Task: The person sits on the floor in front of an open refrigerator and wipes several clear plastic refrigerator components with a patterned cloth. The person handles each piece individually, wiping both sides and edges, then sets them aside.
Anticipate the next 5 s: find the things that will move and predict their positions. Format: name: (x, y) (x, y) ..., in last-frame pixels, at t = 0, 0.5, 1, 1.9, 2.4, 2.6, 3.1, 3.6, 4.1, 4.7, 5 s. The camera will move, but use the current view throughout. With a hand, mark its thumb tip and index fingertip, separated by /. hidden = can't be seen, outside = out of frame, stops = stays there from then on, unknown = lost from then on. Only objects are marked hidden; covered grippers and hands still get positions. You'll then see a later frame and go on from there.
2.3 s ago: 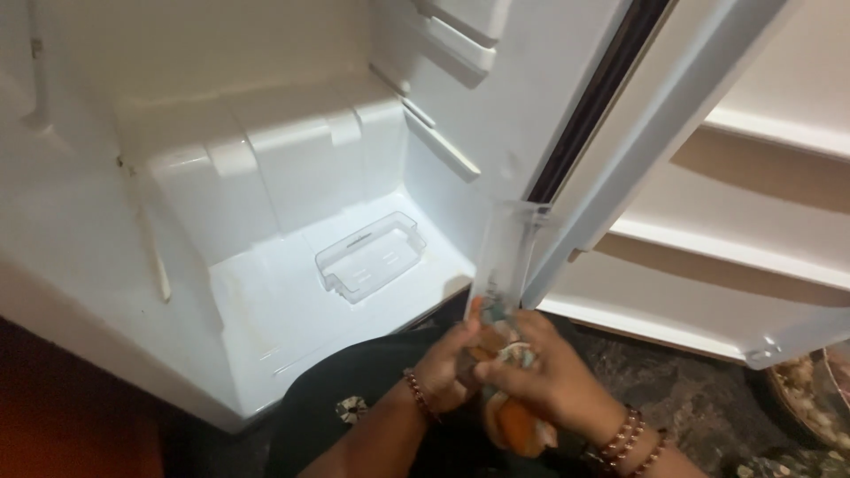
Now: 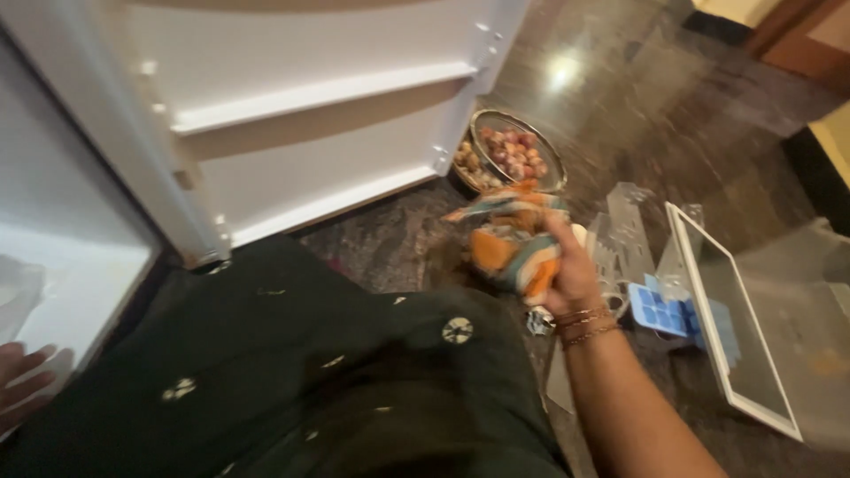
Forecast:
orange, teal and white striped cloth: (511, 242) (599, 354) (636, 330) (578, 254) (301, 301) (322, 247) (245, 217) (354, 284) (359, 261) (306, 78) (372, 290)
long clear plastic door shelf: hidden (673, 276) (663, 285) (597, 341) (260, 298) (238, 298) (324, 261) (325, 233) (336, 213) (370, 217) (322, 222)
right hand: (550, 214)/(512, 207) (616, 317)/(601, 319) (634, 299)/(665, 293) (630, 187)/(595, 181) (291, 195)/(254, 221) (326, 142)/(233, 168) (277, 241)/(263, 186) (373, 288)/(357, 257) (374, 281)/(356, 255) (328, 138)/(310, 107) (384, 315)/(369, 290)

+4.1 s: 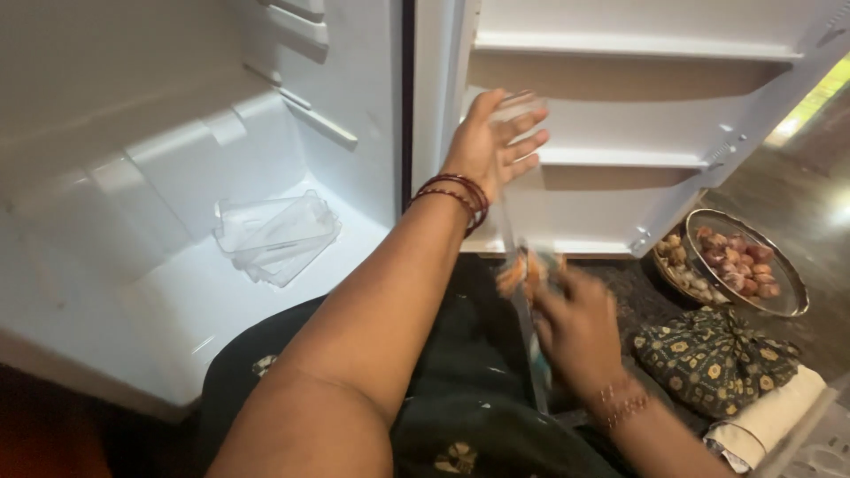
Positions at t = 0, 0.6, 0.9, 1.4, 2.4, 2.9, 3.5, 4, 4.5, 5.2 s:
orange, teal and white striped cloth: (531, 292) (549, 140) (533, 321) (546, 181) (589, 198) (559, 379) (552, 287) (570, 351) (531, 213) (492, 306)
long clear plastic door shelf: (529, 246) (556, 255) (516, 248) (550, 265) (551, 261) (512, 260) (536, 267) (506, 254) (532, 294) (462, 260)
left hand: (496, 91)/(521, 98) (537, 63)/(579, 79) (480, 96)/(515, 105) (513, 83)/(564, 91) (567, 73)/(583, 85) (478, 100)/(493, 114) (530, 99)/(541, 116) (444, 63)/(473, 104) (511, 138)/(512, 50) (421, 127)/(446, 149)
right hand: (537, 314)/(531, 285) (548, 184)/(545, 159) (534, 349)/(530, 319) (558, 158)/(587, 119) (556, 144)/(566, 151) (538, 354)/(546, 358) (533, 249)/(542, 258) (569, 321)/(561, 318) (548, 167)/(527, 183) (481, 243)/(496, 243)

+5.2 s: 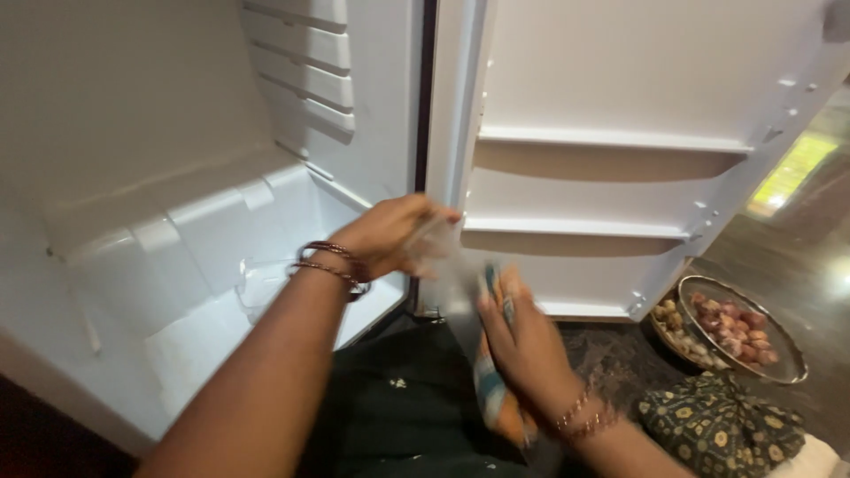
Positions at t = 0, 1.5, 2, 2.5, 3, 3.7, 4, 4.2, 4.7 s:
orange, teal and white striped cloth: (497, 365) (496, 396) (458, 244) (504, 370) (551, 298) (548, 433) (517, 296) (516, 283) (541, 433)
long clear plastic door shelf: (467, 319) (473, 327) (493, 344) (467, 334) (514, 329) (484, 325) (516, 336) (517, 335) (472, 325)
left hand: (432, 198)/(453, 217) (390, 165)/(461, 208) (427, 150)/(488, 181) (440, 202)/(433, 224) (548, 249)/(560, 191) (457, 196)/(447, 234) (523, 191)/(500, 139) (532, 198)/(490, 130) (439, 195)/(442, 192)
right hand: (486, 303)/(499, 303) (487, 443)/(480, 392) (458, 260)/(460, 209) (488, 401)/(505, 334) (579, 242)/(553, 230) (548, 376)/(543, 385) (529, 226)/(516, 218) (524, 192)/(510, 186) (548, 371)/(541, 383)

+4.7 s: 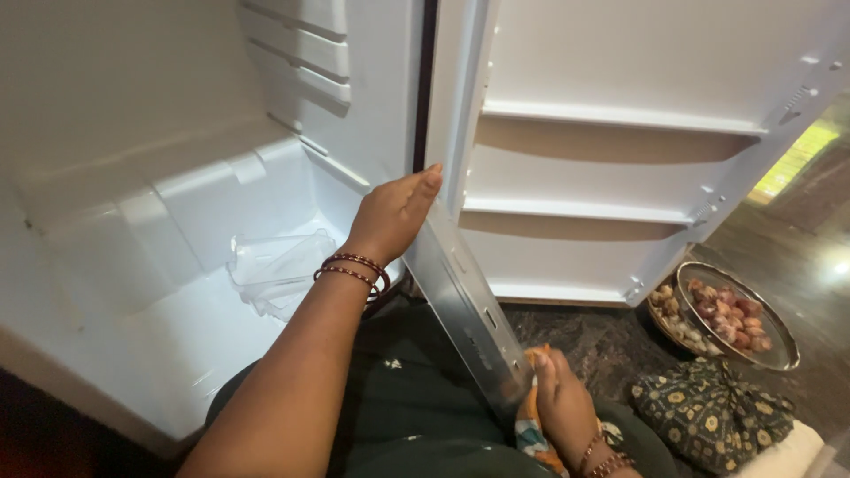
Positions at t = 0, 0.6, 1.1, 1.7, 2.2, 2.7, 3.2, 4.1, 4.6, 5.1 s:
orange, teal and white striped cloth: (534, 414) (505, 295) (544, 380) (495, 280) (550, 397) (510, 236) (559, 402) (545, 382) (502, 258) (506, 354)
long clear plastic door shelf: (469, 308) (506, 336) (475, 316) (489, 329) (477, 318) (502, 324) (481, 323) (480, 316) (503, 325) (464, 311)
left hand: (438, 173)/(441, 170) (508, 171)/(491, 138) (443, 167)/(444, 172) (460, 164)/(466, 198) (440, 164)/(450, 201) (489, 167)/(488, 195) (444, 164)/(450, 202) (451, 169)/(454, 204) (471, 165)/(492, 182) (409, 165)/(441, 176)
right hand: (543, 354)/(535, 366) (519, 217)/(510, 224) (556, 339)/(552, 335) (497, 283)/(495, 264) (552, 418)/(550, 382) (523, 255)/(506, 221) (566, 435)/(559, 405) (546, 390)/(544, 371) (516, 236)/(515, 224) (498, 383)/(504, 333)

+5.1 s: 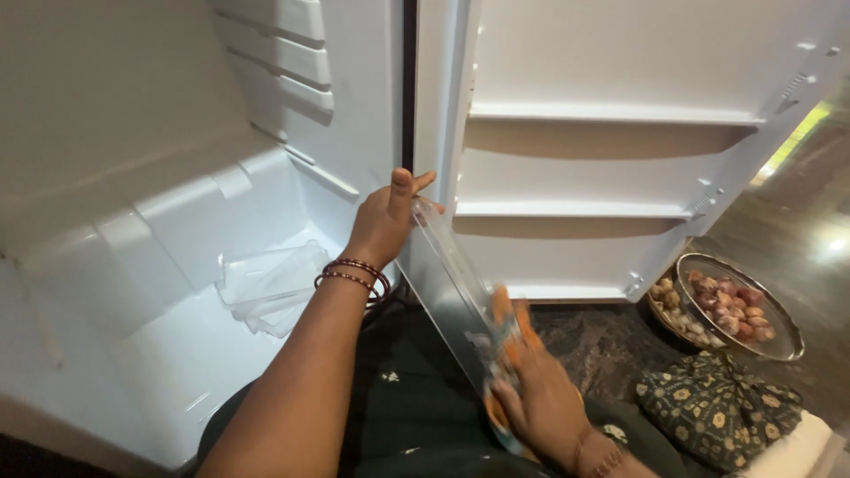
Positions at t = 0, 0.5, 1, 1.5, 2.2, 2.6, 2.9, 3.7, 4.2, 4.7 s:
orange, teal and white striped cloth: (507, 358) (502, 231) (528, 388) (580, 313) (551, 443) (550, 315) (530, 405) (525, 291) (539, 418) (500, 294)
long clear plastic door shelf: (462, 319) (507, 325) (466, 315) (556, 327) (479, 309) (549, 333) (510, 309) (532, 331) (479, 318) (513, 336)
left hand: (397, 173)/(432, 181) (492, 160)/(478, 197) (439, 174)/(421, 218) (581, 181)/(560, 197) (413, 180)/(435, 172) (516, 167)/(550, 172) (479, 167)/(498, 177) (499, 162)/(520, 159) (420, 186)/(439, 187) (467, 178)/(481, 170)
right hand: (501, 388)/(504, 337) (486, 272)/(512, 205) (512, 409)/(528, 358) (601, 232)/(589, 212) (548, 414)/(541, 397) (556, 243)/(539, 252) (534, 335)/(522, 333) (524, 213)/(526, 226) (545, 420)/(545, 400) (489, 279)/(489, 227)

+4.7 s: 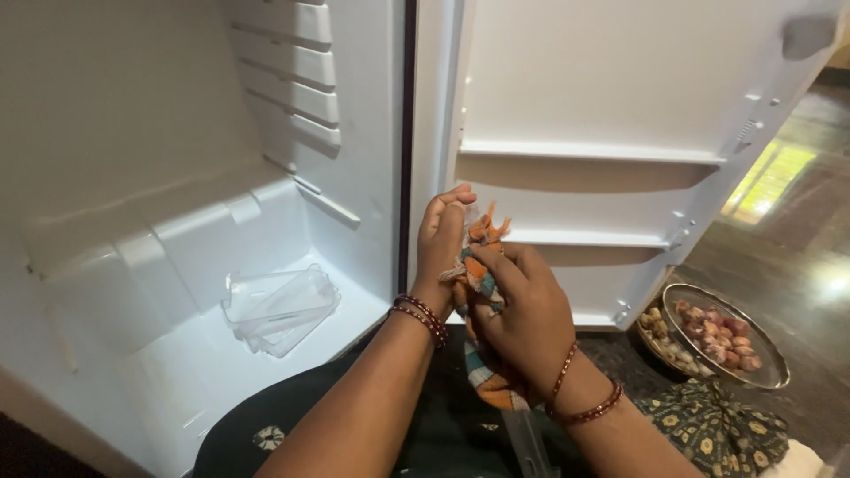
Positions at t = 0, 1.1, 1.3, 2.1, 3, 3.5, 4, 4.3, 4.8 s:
orange, teal and white striped cloth: (487, 312) (500, 324) (502, 385) (528, 323) (564, 358) (522, 453) (619, 398) (634, 255) (558, 374)
long clear plastic door shelf: (502, 356) (511, 365) (494, 349) (526, 363) (521, 345) (468, 343) (511, 325) (564, 345) (523, 330)
left hand: (459, 206)/(472, 200) (476, 216)/(485, 199) (457, 218)/(464, 203) (501, 210)/(517, 201) (498, 203)/(514, 195) (424, 211)/(434, 209) (446, 180)/(467, 152) (520, 186)/(550, 159) (485, 196)/(518, 180)
right hand: (478, 299)/(477, 250) (502, 301)/(503, 252) (506, 373)/(507, 328) (535, 284)/(538, 242) (584, 285)/(571, 292) (510, 397)/(498, 388) (643, 318)/(628, 321) (678, 206)/(694, 163) (519, 426)/(535, 365)

